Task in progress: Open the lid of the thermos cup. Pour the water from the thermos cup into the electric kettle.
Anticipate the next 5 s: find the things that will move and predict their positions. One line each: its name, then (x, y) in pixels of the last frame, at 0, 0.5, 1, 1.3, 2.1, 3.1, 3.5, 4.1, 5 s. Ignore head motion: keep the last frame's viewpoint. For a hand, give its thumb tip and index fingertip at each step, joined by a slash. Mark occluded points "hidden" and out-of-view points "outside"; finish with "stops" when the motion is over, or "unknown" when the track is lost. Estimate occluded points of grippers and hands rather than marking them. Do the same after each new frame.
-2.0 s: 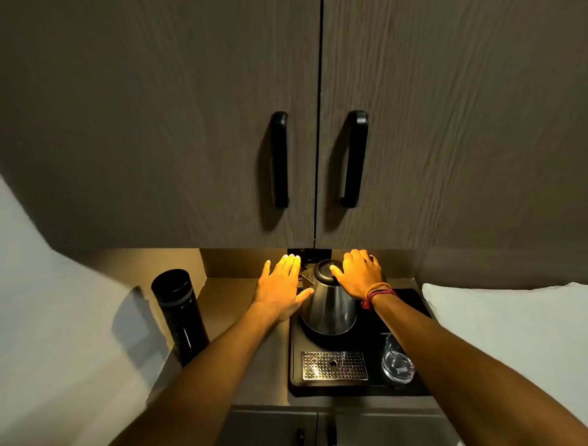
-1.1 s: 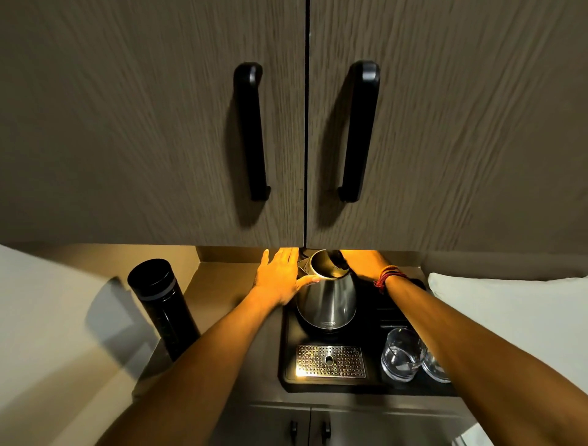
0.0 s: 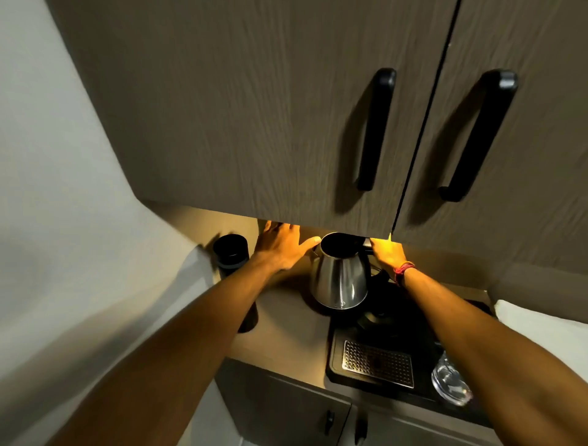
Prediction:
stainless steel electric kettle: (338, 286) (296, 280) (290, 286) stops
black thermos cup: (239, 287) (239, 287) (239, 287) (239, 287) (239, 287) (238, 292) (242, 292) (244, 278) (247, 275)
round black thermos lid: (231, 249) (231, 249) (237, 248) (237, 246) (291, 338) (283, 338) stops
left hand: (317, 237)/(295, 230) (274, 234)/(255, 223) (247, 267)/(250, 238) (249, 258)/(237, 231) (299, 353)/(293, 322) (256, 279)/(231, 261) (269, 275)/(251, 259) (269, 281)/(254, 258) (265, 285)/(257, 262)

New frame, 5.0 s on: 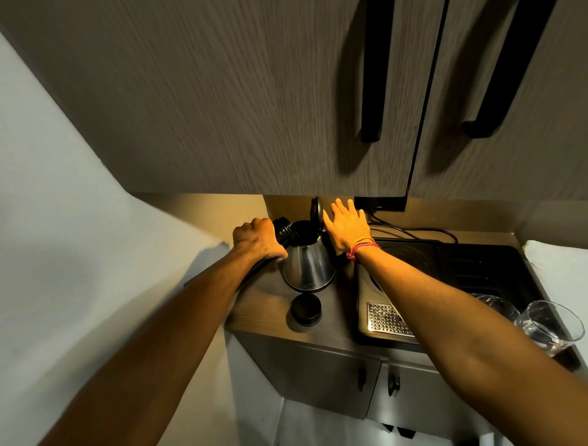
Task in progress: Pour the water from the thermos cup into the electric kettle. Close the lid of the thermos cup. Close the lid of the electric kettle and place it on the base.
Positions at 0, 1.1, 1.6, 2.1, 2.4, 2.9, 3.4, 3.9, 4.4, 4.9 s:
stainless steel electric kettle: (308, 258) (308, 258) (306, 257) (303, 259) (299, 259) (292, 264) (292, 264) (292, 264) (292, 264) (302, 262)
black thermos cup: (260, 253) (261, 249) (259, 260) (251, 261) (253, 261) (252, 258) (252, 258) (251, 266) (252, 266) (250, 255)
round black thermos lid: (306, 308) (306, 308) (306, 308) (306, 308) (306, 308) (306, 308) (301, 297) (242, 221) stops
left hand: (279, 260)/(267, 239) (283, 253)/(269, 231) (278, 240)/(256, 232) (265, 248)/(240, 243) (268, 247)/(240, 238) (278, 283)/(256, 296) (261, 284)/(236, 280) (260, 252)/(239, 232) (260, 253)/(237, 237) (319, 264)/(304, 231)
right hand: (330, 228)/(330, 209) (328, 223)/(332, 208) (321, 216)/(323, 211) (294, 226)/(300, 212) (290, 232)/(291, 217) (290, 255)/(285, 236) (296, 315)/(291, 282) (234, 237)/(233, 205) (223, 242)/(241, 202) (330, 243)/(329, 223)

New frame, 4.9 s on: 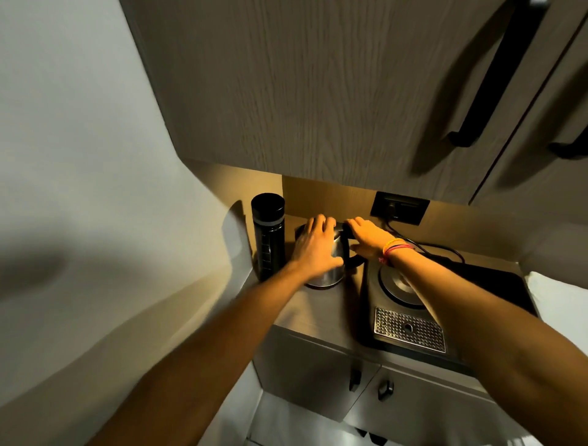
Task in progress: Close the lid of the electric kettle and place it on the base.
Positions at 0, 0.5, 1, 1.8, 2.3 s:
stainless steel electric kettle: (326, 257) (333, 258) (365, 241) (436, 264) (434, 270)
left hand: (339, 262)/(328, 227) (345, 260)/(319, 222) (385, 239)/(354, 202) (463, 263)/(423, 222) (461, 269)/(424, 228)
right hand: (352, 243)/(352, 224) (361, 244)/(360, 234) (404, 226)/(403, 224) (471, 248)/(471, 239) (467, 256)/(467, 246)

